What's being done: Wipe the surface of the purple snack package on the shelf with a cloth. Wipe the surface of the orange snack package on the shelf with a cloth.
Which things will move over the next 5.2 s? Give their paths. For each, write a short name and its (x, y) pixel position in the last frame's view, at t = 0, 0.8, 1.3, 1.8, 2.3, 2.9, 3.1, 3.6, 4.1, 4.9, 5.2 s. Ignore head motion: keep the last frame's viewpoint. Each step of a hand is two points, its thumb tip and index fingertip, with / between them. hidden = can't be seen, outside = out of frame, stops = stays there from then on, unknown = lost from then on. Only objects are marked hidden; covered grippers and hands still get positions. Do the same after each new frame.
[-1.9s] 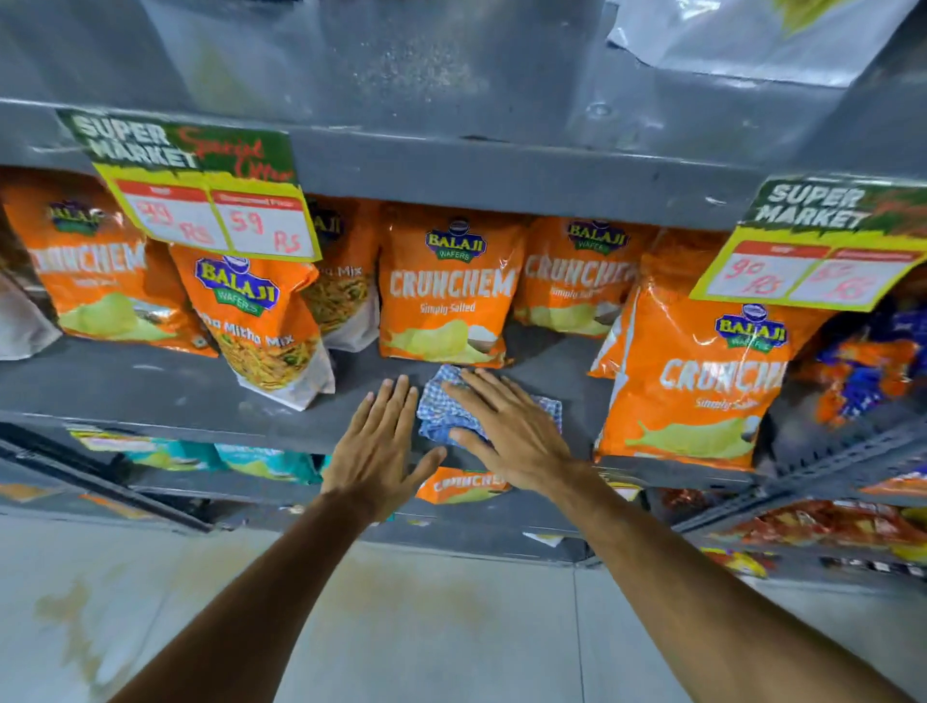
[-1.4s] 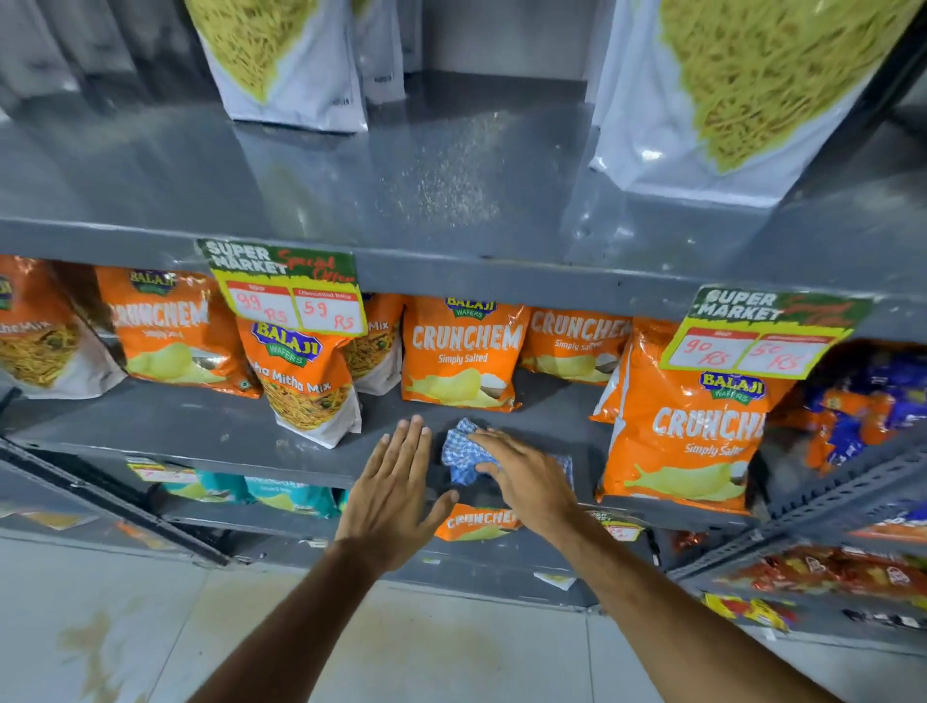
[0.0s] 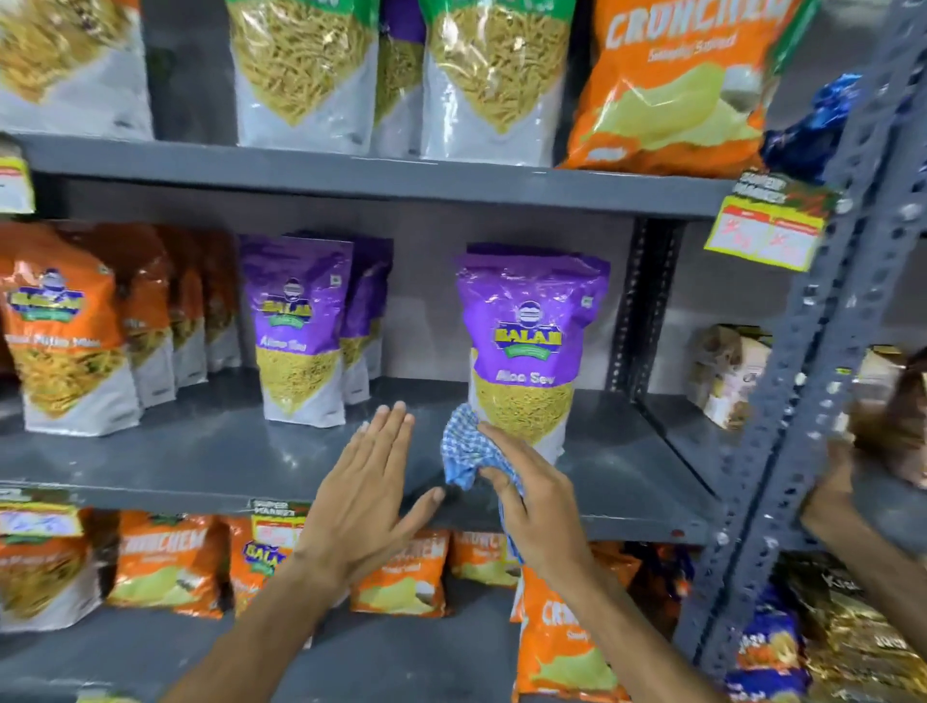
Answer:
blue checkered cloth: (472, 452) outside (20, 358) (77, 402) outside (75, 399) (33, 406) outside outside (157, 421) (250, 397)
left hand: (438, 485)/(406, 417) outside outside outside outside outside outside outside outside outside outside
right hand: (489, 468)/(485, 425) outside (16, 337)/(32, 334) (52, 376)/(69, 371) outside (11, 380)/(29, 386) outside outside outside (158, 392)/(146, 368) (232, 354)/(243, 358)

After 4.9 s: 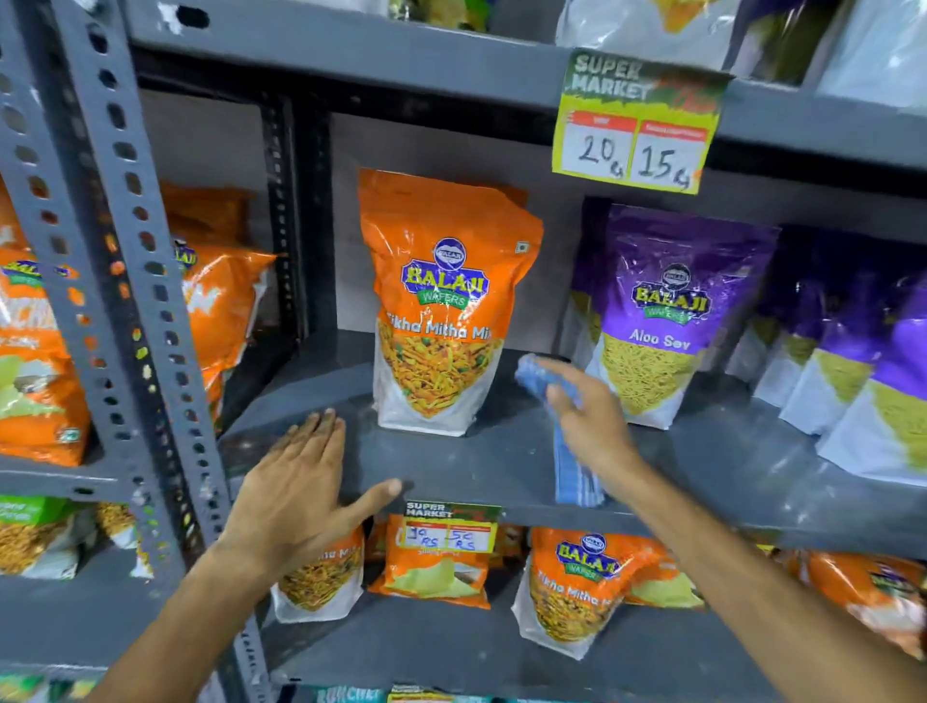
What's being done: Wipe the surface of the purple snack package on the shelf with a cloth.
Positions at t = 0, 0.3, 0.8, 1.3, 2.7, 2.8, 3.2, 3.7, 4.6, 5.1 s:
blue checkered cloth: (562, 428) (522, 383) (536, 410) (549, 472) (570, 476) (607, 478) (652, 495) (748, 410) (739, 465) (839, 522)
left hand: (394, 481)/(337, 412) (397, 482)/(337, 410) (396, 481)/(339, 413) (395, 482)/(338, 415) (438, 507)/(416, 449) (466, 514)/(445, 458) (620, 532)/(573, 433) (671, 528)/(591, 420) (671, 528)/(592, 429) (670, 528)/(590, 429)
right hand: (552, 393)/(532, 363) (507, 335)/(505, 339) (495, 362)/(489, 369) (550, 464)/(518, 448) (558, 465)/(549, 440) (594, 465)/(585, 440) (635, 470)/(620, 440) (749, 368)/(738, 368) (738, 446)/(710, 422) (814, 490)/(784, 459)

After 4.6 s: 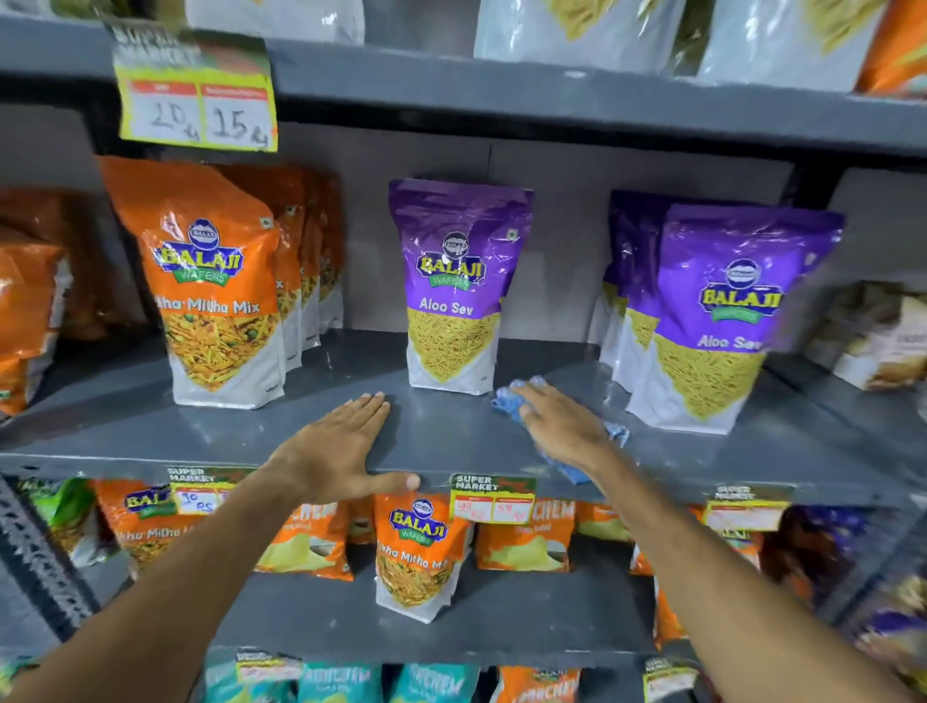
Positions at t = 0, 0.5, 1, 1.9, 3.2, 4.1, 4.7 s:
blue checkered cloth: (536, 423) (605, 469) (473, 474) (553, 454) (771, 359) (804, 470) (788, 425)
left hand: (415, 479)/(386, 395) (414, 479)/(387, 396) (412, 482)/(387, 397) (532, 496)/(506, 417) (683, 484)/(610, 400) (700, 484)/(608, 409) (694, 482)/(609, 404)
right hand: (530, 404)/(516, 384) (583, 440)/(567, 413) (467, 463)/(441, 443) (533, 443)/(524, 419) (699, 347)/(687, 344) (792, 451)/(760, 425) (779, 403)/(764, 386)

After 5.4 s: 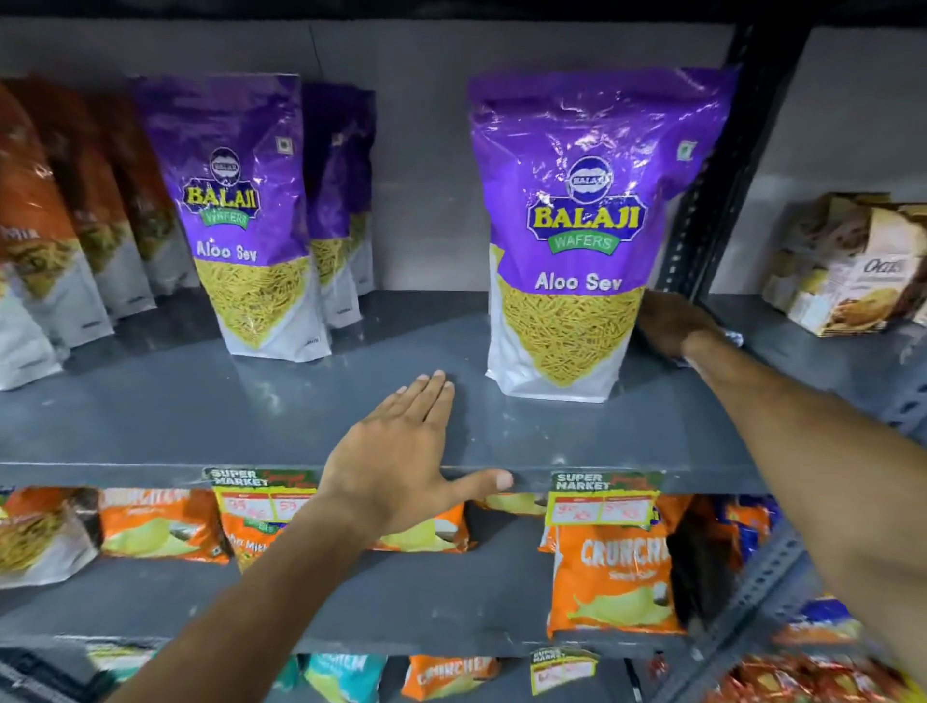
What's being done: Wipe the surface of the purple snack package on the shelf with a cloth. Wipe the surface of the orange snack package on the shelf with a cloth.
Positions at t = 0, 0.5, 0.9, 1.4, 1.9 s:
blue checkered cloth: (720, 342) (678, 458) (508, 487) (446, 605) (439, 610)
left hand: (505, 475)/(450, 369) (504, 476)/(446, 374) (460, 537)/(423, 425) (392, 681)/(364, 596) (427, 641)/(393, 592)
right hand: (630, 300)/(630, 302) (671, 427)/(651, 386) (505, 479)/(489, 432) (471, 617)/(430, 575) (437, 622)/(433, 580)

